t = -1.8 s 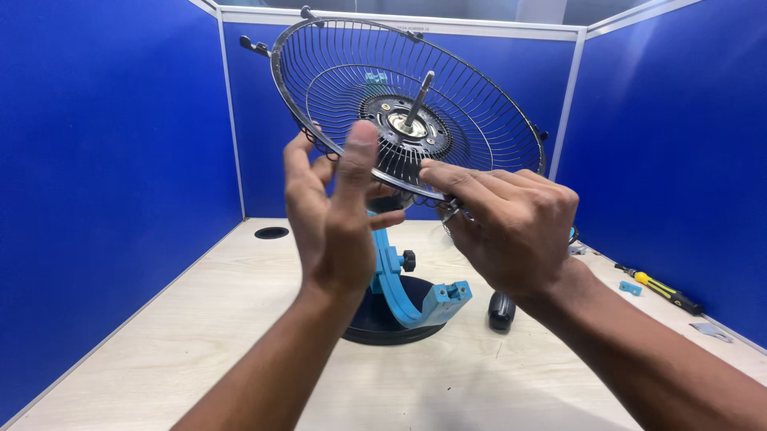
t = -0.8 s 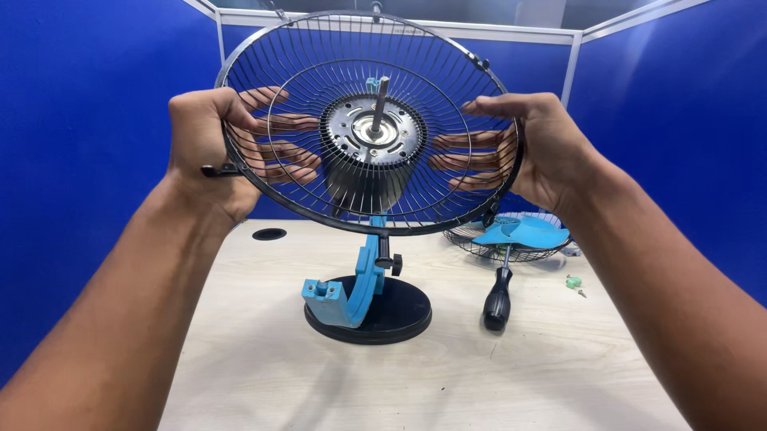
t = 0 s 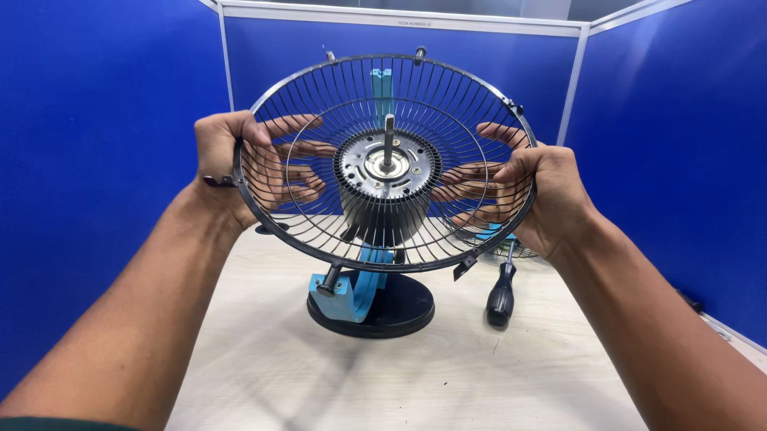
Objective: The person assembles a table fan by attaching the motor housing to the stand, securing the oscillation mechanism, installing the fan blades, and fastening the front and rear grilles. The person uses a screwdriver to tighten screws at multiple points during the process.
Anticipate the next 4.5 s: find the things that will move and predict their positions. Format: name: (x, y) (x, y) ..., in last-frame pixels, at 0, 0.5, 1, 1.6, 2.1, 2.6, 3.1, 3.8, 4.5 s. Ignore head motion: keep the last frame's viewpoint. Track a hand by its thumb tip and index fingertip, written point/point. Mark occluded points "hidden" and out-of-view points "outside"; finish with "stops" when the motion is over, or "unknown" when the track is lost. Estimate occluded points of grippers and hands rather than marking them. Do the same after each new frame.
black wire fan grille with motor: (387, 168) (378, 176) (369, 177) (374, 181) (371, 178) (388, 178) stops
left hand: (261, 133)/(315, 126) (255, 170)/(305, 135) (254, 172)/(297, 146) (265, 176)/(302, 152) (217, 143)/(302, 159) (319, 261)/(403, 256) (395, 249)/(426, 288) (431, 252)/(434, 281) (431, 251)/(434, 274)
right hand: (504, 174)/(483, 133) (500, 176)/(473, 120) (477, 162)/(443, 127) (476, 162)/(447, 133) (477, 165)/(448, 143) (487, 162)/(460, 140) (485, 160)/(461, 139) (601, 230)/(588, 224) (575, 280)/(571, 264)

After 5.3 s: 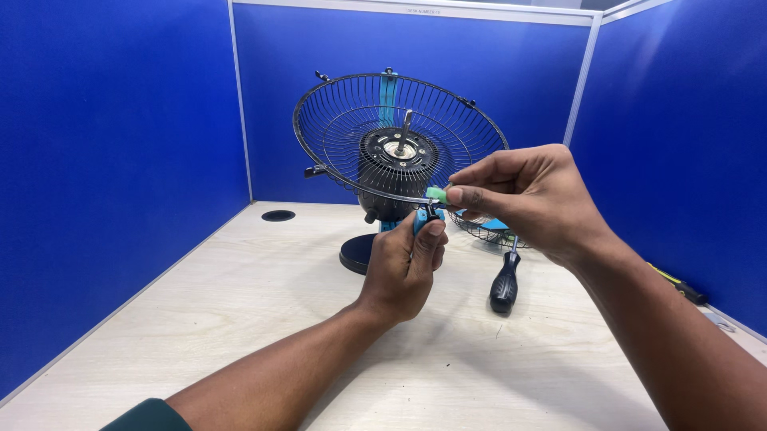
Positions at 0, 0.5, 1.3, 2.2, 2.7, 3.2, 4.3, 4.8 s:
blue curved fan stand with black base: (381, 238) (380, 241) (380, 238) (375, 240) (372, 236) (377, 224) stops
black-handled screwdriver: (506, 280) (506, 280) (506, 280) (504, 289) (532, 212) (630, 77) (581, 116) (562, 132)
left hand: (440, 225)/(441, 248) (437, 228)/(440, 250) (437, 220)/(446, 246) (429, 208)/(439, 250) (429, 208)/(437, 255) (441, 203)/(440, 241) (442, 207)/(437, 238) (440, 211)/(436, 240)
right hand: (456, 195)/(453, 184) (453, 200)/(446, 190) (444, 217)/(443, 208) (551, 282)/(501, 278) (527, 230)/(518, 206) (678, 24)/outside (564, 122)/(626, 57) (583, 92)/(600, 93)

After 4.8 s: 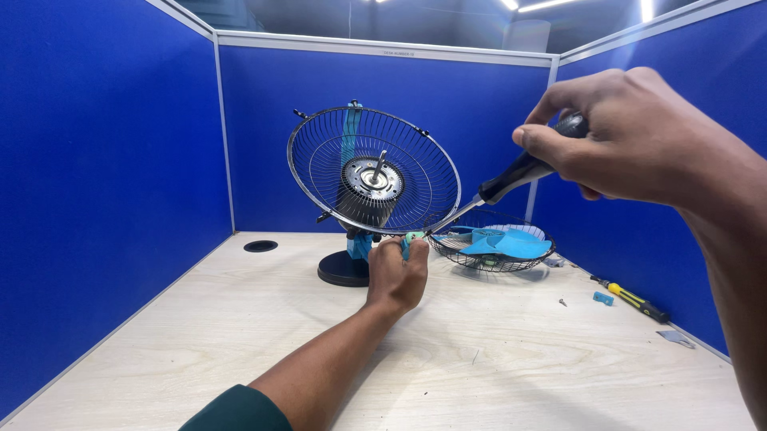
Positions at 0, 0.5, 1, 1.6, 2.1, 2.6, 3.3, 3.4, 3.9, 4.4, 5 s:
black-handled screwdriver: (523, 171) (515, 164) (516, 163) (500, 159) (502, 158) (499, 160) (496, 164) (484, 157) (498, 159) (494, 154) (493, 155)
left hand: (422, 241)/(420, 268) (423, 237)/(417, 265) (421, 236)/(419, 265) (419, 236)/(420, 257) (419, 238)/(418, 264) (418, 237)/(416, 264) (416, 236)/(418, 260) (415, 235)/(418, 257) (416, 235)/(420, 255) (393, 221)/(425, 258) (401, 220)/(424, 261)
right hand: (540, 136)/(555, 135) (510, 133)/(528, 109) (513, 123)/(546, 122) (505, 118)/(530, 124) (500, 111)/(524, 98) (502, 122)/(527, 120) (489, 126)/(534, 138) (488, 133)/(512, 124) (494, 119)/(518, 109) (497, 108)/(536, 127) (498, 123)/(531, 117)

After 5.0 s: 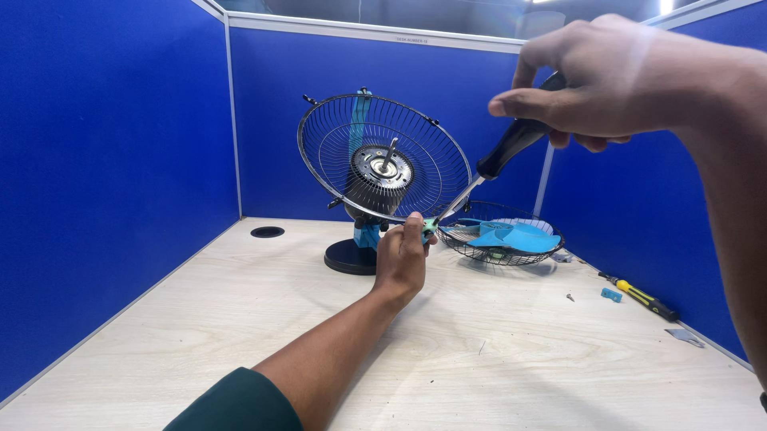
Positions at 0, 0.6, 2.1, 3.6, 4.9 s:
black-handled screwdriver: (512, 142) (516, 147) (515, 149) (502, 143) (488, 144)
left hand: (412, 209)/(432, 251) (411, 209)/(431, 250) (420, 222)/(428, 247) (426, 231)/(429, 248) (435, 224)/(426, 254)
right hand: (518, 110)/(551, 105) (528, 99)/(560, 116) (521, 128)/(546, 130) (508, 107)/(544, 109) (481, 110)/(523, 117)

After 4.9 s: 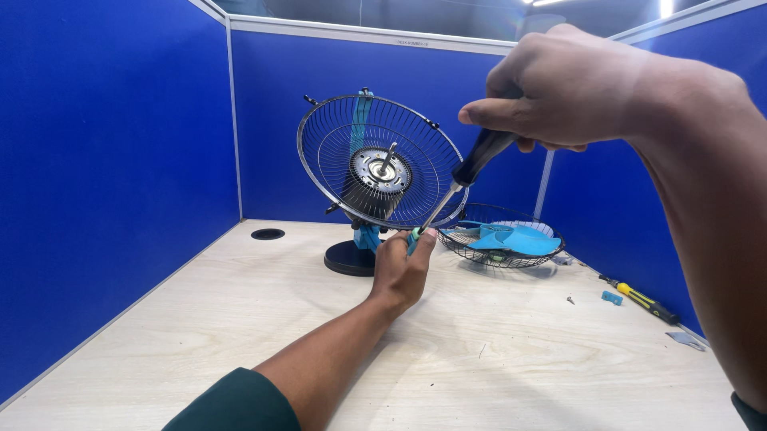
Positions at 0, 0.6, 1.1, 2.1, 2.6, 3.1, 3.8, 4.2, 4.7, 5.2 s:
black wire fan grille with motor: (381, 172) (381, 173) (380, 175) (374, 188) (373, 187) (370, 192) (371, 189) (375, 185) (363, 185) (369, 182)
blue curved fan stand with black base: (366, 242) (366, 244) (383, 256) (393, 269) (396, 271) (393, 273) (397, 271) (406, 274) (402, 285) (405, 283)
black-handled screwdriver: (483, 151) (518, 138) (559, 190) (525, 305) stops
small green plastic clamp: (417, 233) (419, 231) (418, 233) (288, 238) (263, 230) (270, 239) (263, 226) (267, 184) (275, 147) (290, 125)
left hand: (432, 229)/(423, 259) (433, 229)/(420, 263) (369, 209)/(384, 222) (279, 174)/(321, 186) (275, 216)/(330, 220) (359, 287)/(364, 259) (353, 282)/(369, 263) (343, 267)/(355, 265) (343, 259)/(352, 262) (337, 249)/(352, 257)
right hand: (476, 117)/(517, 124) (533, 97)/(563, 119) (577, 173)/(586, 178) (505, 293)/(517, 277) (451, 190)/(451, 175) (423, 207)/(411, 195) (427, 209)/(447, 196) (452, 227)/(456, 223) (417, 269)/(431, 261) (462, 224)/(458, 222)

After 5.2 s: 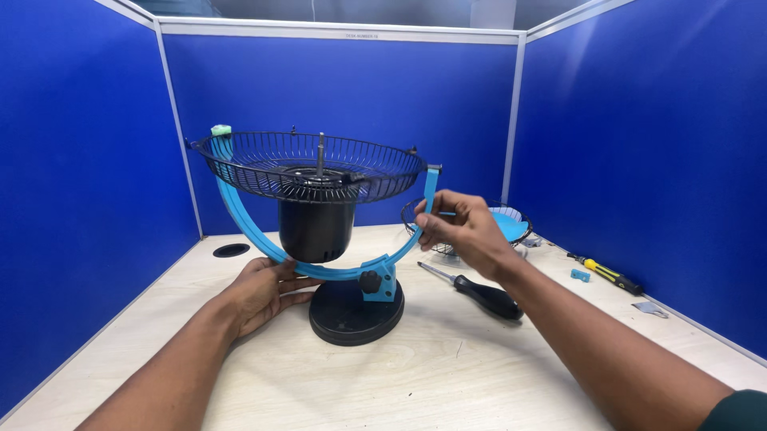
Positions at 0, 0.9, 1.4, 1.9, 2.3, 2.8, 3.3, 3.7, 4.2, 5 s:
black wire fan grille with motor: (319, 183) (319, 186) (315, 188) (310, 181) (304, 183) (308, 184) (302, 183) (302, 183) (294, 181) (296, 184)
blue curved fan stand with black base: (368, 285) (371, 285) (362, 291) (349, 288) (346, 289) (347, 289) (348, 288) (352, 275) stops
small green plastic clamp: (222, 129) (247, 82) (256, 77) (268, 77) (264, 80) (265, 81) (260, 79) (259, 79) (252, 81) (252, 82)
small blue plastic clamp: (580, 274) (580, 274) (580, 274) (580, 274) (535, 264) (480, 252) (427, 240) (391, 248) (389, 241) (371, 253)
left hand: (294, 257)/(312, 263) (236, 227)/(305, 247) (250, 228)/(299, 247) (298, 229)/(283, 243) (311, 261)/(272, 227) (231, 225)/(262, 219) (355, 264)/(304, 232) (395, 272)/(365, 277) (378, 263)/(364, 270) (380, 265)/(366, 272)
right hand: (419, 219)/(417, 216) (403, 246)/(407, 248) (384, 266)/(386, 264) (366, 281)/(374, 276) (508, 249)/(500, 237) (568, 269)/(567, 259) (433, 245)/(427, 235) (395, 259)/(396, 246) (397, 254)/(393, 235) (389, 250)/(376, 249)

